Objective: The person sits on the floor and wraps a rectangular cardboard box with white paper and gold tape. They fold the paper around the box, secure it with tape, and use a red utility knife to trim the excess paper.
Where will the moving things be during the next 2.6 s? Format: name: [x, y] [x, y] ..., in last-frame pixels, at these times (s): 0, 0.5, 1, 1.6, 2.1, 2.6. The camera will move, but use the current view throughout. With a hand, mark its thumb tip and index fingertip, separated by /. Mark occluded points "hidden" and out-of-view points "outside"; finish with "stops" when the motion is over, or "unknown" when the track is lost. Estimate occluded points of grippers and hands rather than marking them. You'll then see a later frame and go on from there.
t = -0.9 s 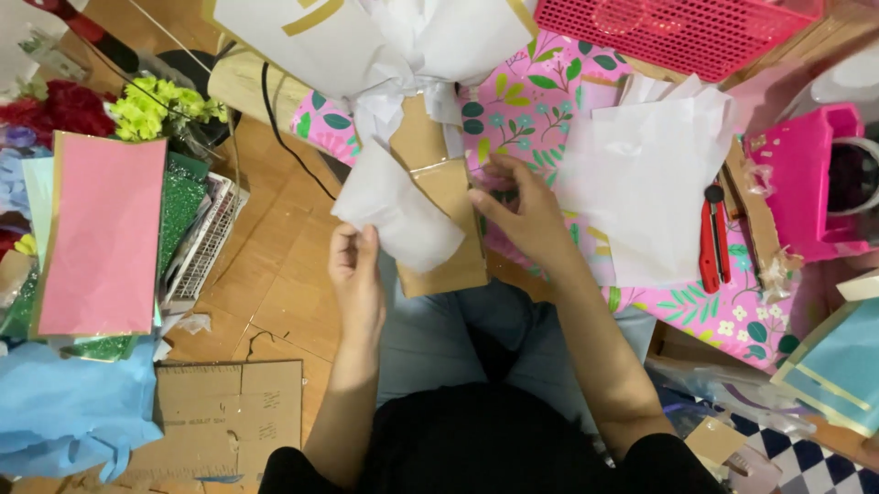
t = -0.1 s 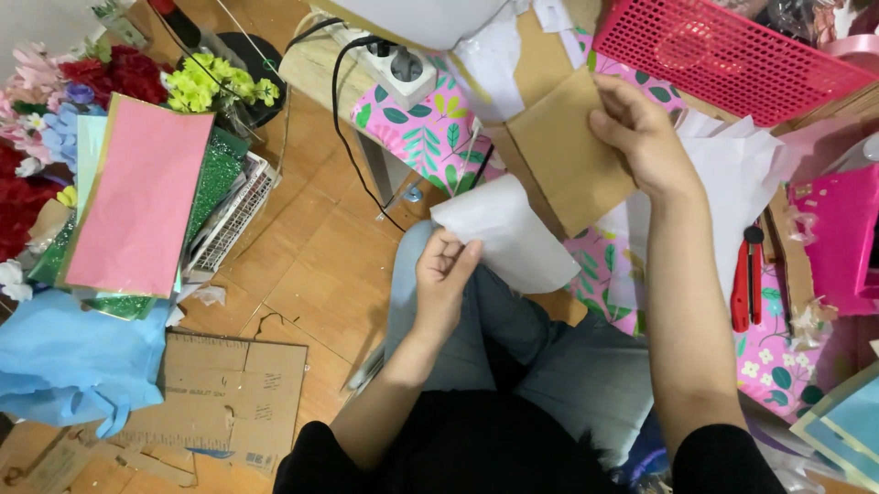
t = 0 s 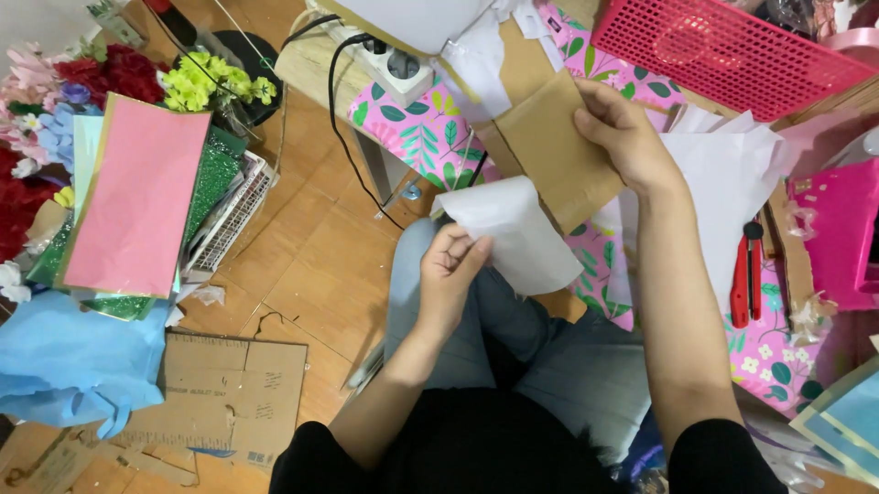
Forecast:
white paper sheet with gold edge: [511, 235] [594, 239] [744, 279] [734, 282] [744, 284] [750, 306]
left hand: [482, 244]/[481, 233] [577, 262]/[568, 213] [727, 317]/[740, 284] [734, 337]/[774, 335] [740, 330]/[754, 337] [747, 344]/[749, 343]
right hand: [575, 115]/[562, 84] [702, 183]/[686, 171] [784, 354]/[826, 334] [742, 345]/[774, 341] [733, 338]/[741, 349] [771, 359]/[796, 359]

